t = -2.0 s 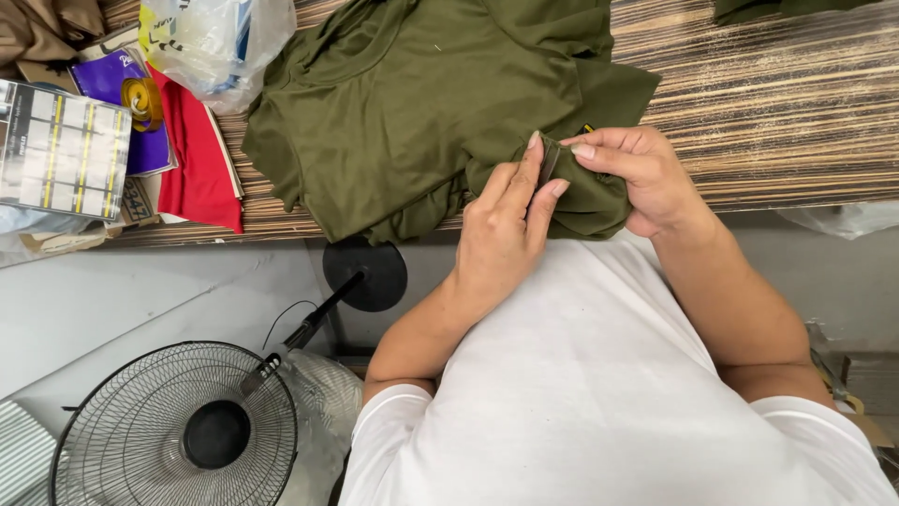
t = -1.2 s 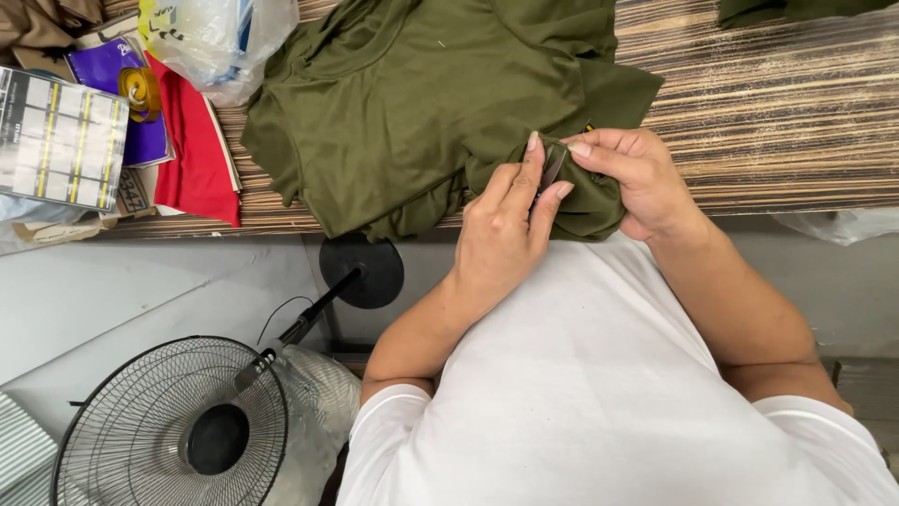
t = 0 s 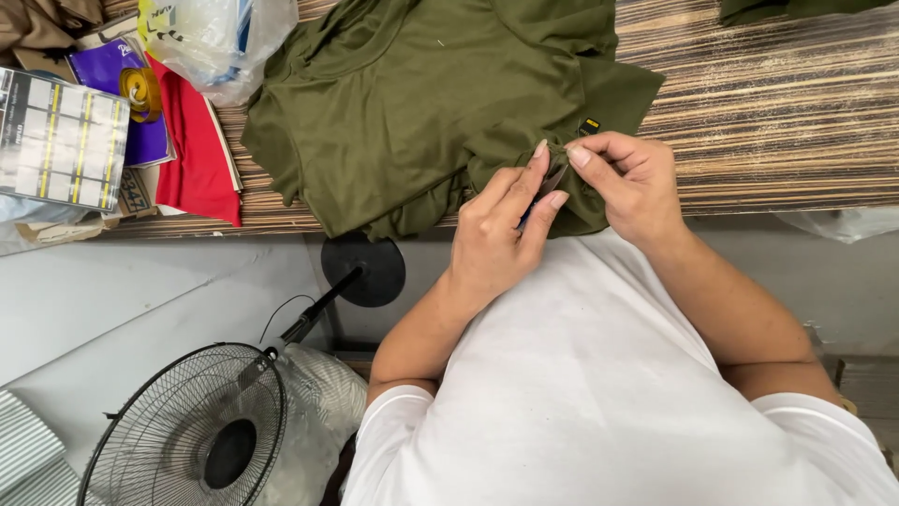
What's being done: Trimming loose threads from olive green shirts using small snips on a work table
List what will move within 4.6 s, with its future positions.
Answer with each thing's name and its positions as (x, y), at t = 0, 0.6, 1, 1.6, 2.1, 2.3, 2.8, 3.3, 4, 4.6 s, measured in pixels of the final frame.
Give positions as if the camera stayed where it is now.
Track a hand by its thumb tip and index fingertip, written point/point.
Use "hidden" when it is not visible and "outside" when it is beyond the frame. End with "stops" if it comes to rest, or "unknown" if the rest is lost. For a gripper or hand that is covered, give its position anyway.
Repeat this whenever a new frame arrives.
olive green shirt: (449, 117) (450, 117) (451, 100) (452, 111) (455, 118) (448, 117) (434, 121) (427, 137) (417, 124) (413, 121)
small thread snips: (542, 190) (540, 188) (444, 161) (505, 169) (497, 202) (478, 199) (416, 204) (447, 205) (449, 177) (462, 179)
left hand: (561, 196)/(545, 149) (557, 189)/(539, 142) (481, 154)/(457, 108) (528, 156)/(519, 160) (527, 195)/(520, 216) (511, 195)/(508, 214) (447, 202)/(433, 226) (486, 210)/(482, 210) (478, 177)/(479, 187) (501, 185)/(501, 186)
right hand: (575, 150)/(565, 153) (571, 152)/(560, 160) (571, 151)/(561, 159) (548, 190)/(551, 176) (557, 205)/(553, 206) (541, 231)/(540, 225) (611, 212)/(599, 198) (561, 210)/(560, 200) (542, 200)/(538, 199) (537, 209)/(538, 202)

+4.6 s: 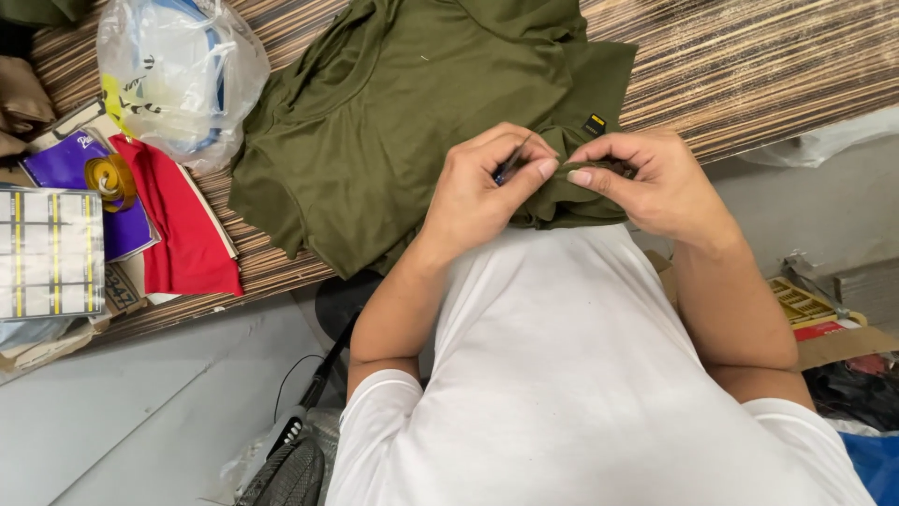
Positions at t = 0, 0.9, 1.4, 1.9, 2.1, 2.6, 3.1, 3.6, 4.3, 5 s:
olive green shirt: (435, 124) (440, 117) (444, 104) (502, 98) (535, 90) (562, 96) (480, 91) (540, 102) (498, 96) (455, 98)
small thread snips: (507, 164) (510, 141) (469, 138) (432, 120) (523, 150) (680, 162) (537, 65) (481, 109) (472, 149) (509, 24)
left hand: (551, 159)/(549, 161) (540, 125)/(538, 146) (521, 134)/(513, 127) (471, 108)/(470, 134) (556, 129)/(548, 156) (699, 155)/(723, 131) (547, 76)/(535, 58) (524, 78)/(511, 75) (504, 140)/(495, 133) (530, 25)/(508, 8)
right hand: (578, 181)/(576, 174) (591, 171)/(592, 161) (591, 150)/(592, 141) (613, 104)/(616, 95) (633, 46)/(621, 12) (680, 138)/(681, 115) (779, 192)/(806, 185) (605, 94)/(591, 95) (645, 65)/(637, 41) outside

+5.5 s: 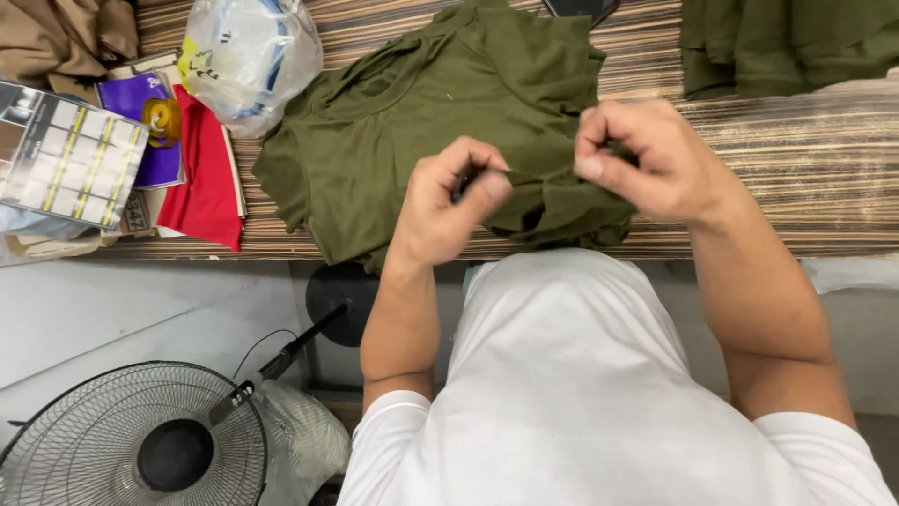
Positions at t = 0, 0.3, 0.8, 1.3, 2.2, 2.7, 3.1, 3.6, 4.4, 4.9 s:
olive green shirt: (449, 138) (468, 144) (497, 158) (455, 139) (467, 140) stops
small thread snips: (465, 180) (534, 204) (460, 238) (486, 165) (569, 184) stops
left hand: (509, 181)/(501, 167) (571, 195)/(574, 191) (521, 227)/(528, 232) (524, 163)/(503, 123) (574, 202)/(562, 158) (574, 205)/(562, 161) (572, 206)/(559, 165) (570, 201)/(557, 160) (575, 205)/(562, 163) (576, 206)/(559, 164)
right hand: (576, 158)/(586, 159) (597, 186)/(607, 184) (631, 249)/(622, 245) (582, 157)/(569, 150) (589, 174)/(581, 179) (590, 176)/(583, 181) (585, 179)/(580, 185) stops

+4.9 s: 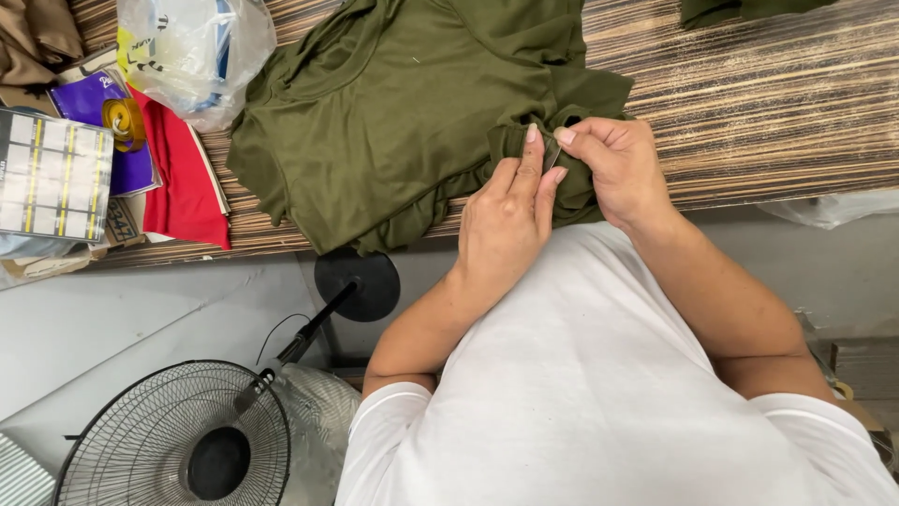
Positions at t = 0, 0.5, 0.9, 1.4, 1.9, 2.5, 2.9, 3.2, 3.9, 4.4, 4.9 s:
olive green shirt: (428, 122) (430, 122) (429, 125) (428, 124) (420, 126) (382, 180) (390, 152) (390, 129) (400, 126) stops
small thread snips: (549, 157) (546, 156) (546, 161) (548, 154) (455, 167) (290, 254) (427, 180) (426, 147) (493, 167) (512, 164) (512, 159)
left hand: (561, 175)/(539, 131) (554, 177)/(534, 133) (555, 178)/(534, 135) (555, 173)/(537, 132) (488, 160)/(481, 156) (324, 237)/(332, 229) (451, 176)/(464, 168) (454, 145)/(462, 149) (500, 182)/(492, 130) (513, 182)/(509, 134) (513, 177)/(508, 129)
right hand: (568, 133)/(564, 143) (567, 133)/(562, 141) (565, 136)/(561, 145) (569, 130)/(564, 141) (538, 161)/(541, 148) (554, 200)/(572, 212) (501, 192)/(511, 179) (527, 155)/(528, 154) (540, 133)/(532, 141) (546, 137)/(542, 145) (544, 135)/(541, 143)

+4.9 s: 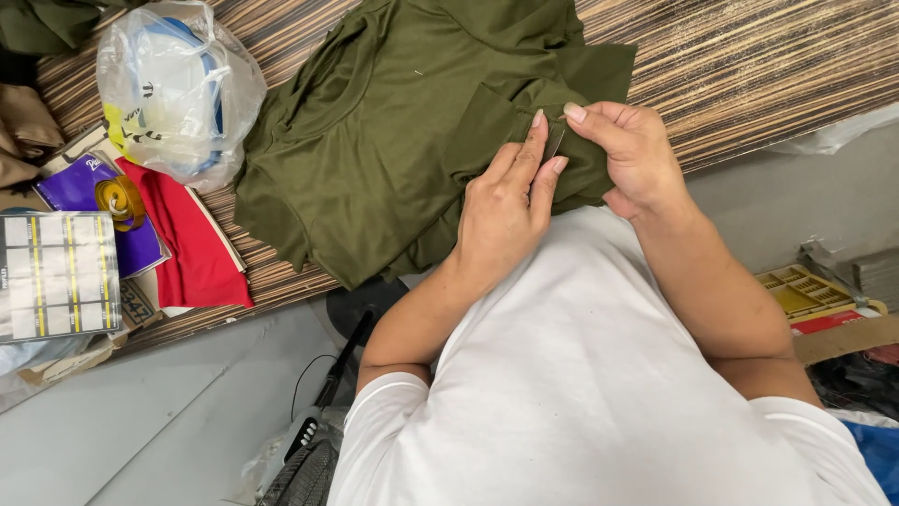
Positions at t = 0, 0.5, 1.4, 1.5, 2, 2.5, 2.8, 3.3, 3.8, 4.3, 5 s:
olive green shirt: (431, 136) (428, 137) (427, 136) (428, 138) (426, 138) (424, 140) (424, 139) (426, 139) (428, 137) (444, 145) (453, 136)
small thread snips: (553, 145) (548, 145) (540, 152) (534, 155) (530, 171) (530, 189) (529, 190) (521, 172) (469, 197) (527, 188) (551, 176)
left hand: (558, 163)/(544, 115) (552, 163)/(540, 119) (554, 157)/(532, 113) (551, 159)/(532, 115) (555, 169)/(538, 123) (562, 181)/(548, 137) (556, 182)/(548, 142) (547, 168)/(540, 130) (480, 168)/(470, 124) (566, 164)/(550, 150) (547, 149)/(545, 147)
right hand: (572, 114)/(568, 124) (569, 116)/(565, 126) (562, 118)/(557, 127) (561, 119)/(557, 129) (555, 147)/(551, 134) (572, 142)/(563, 155) (570, 142)/(560, 158) (555, 153)/(556, 154) (560, 161)/(558, 163) (571, 155)/(570, 148) (564, 150)/(561, 156)

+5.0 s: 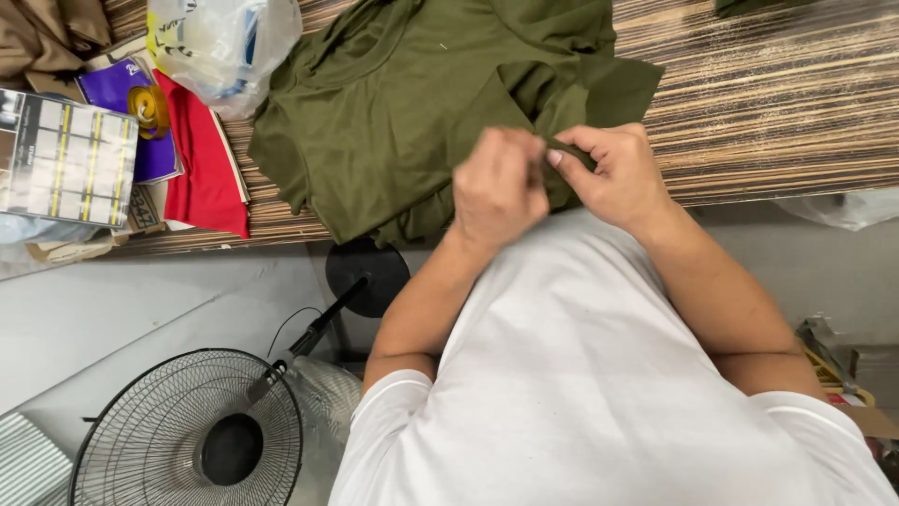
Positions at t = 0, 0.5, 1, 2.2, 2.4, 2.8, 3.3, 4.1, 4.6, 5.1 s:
olive green shirt: (449, 112) (432, 106) (443, 109) (443, 112) (446, 108) (448, 103) (447, 110) (446, 100) (457, 110) (449, 109)
small thread snips: (531, 171) (470, 141) (484, 138) (496, 153) (505, 148) (460, 147) (512, 168) (510, 175) (393, 151) (529, 162)
left hand: (533, 144)/(532, 142) (496, 117)/(497, 116) (516, 122)/(516, 131) (532, 135)/(537, 149) (531, 140)/(541, 154) (494, 131)/(503, 134) (562, 160)/(542, 130) (550, 159)/(555, 174) (430, 140)/(430, 159) (569, 149)/(568, 114)
right hand: (555, 152)/(551, 156) (554, 140)/(546, 142) (556, 150)/(547, 138) (541, 173)/(545, 151) (550, 144)/(545, 126) (558, 133)/(552, 118) (553, 139)/(549, 118) (557, 167)/(560, 177) (639, 137)/(632, 119) (590, 150)/(579, 147)

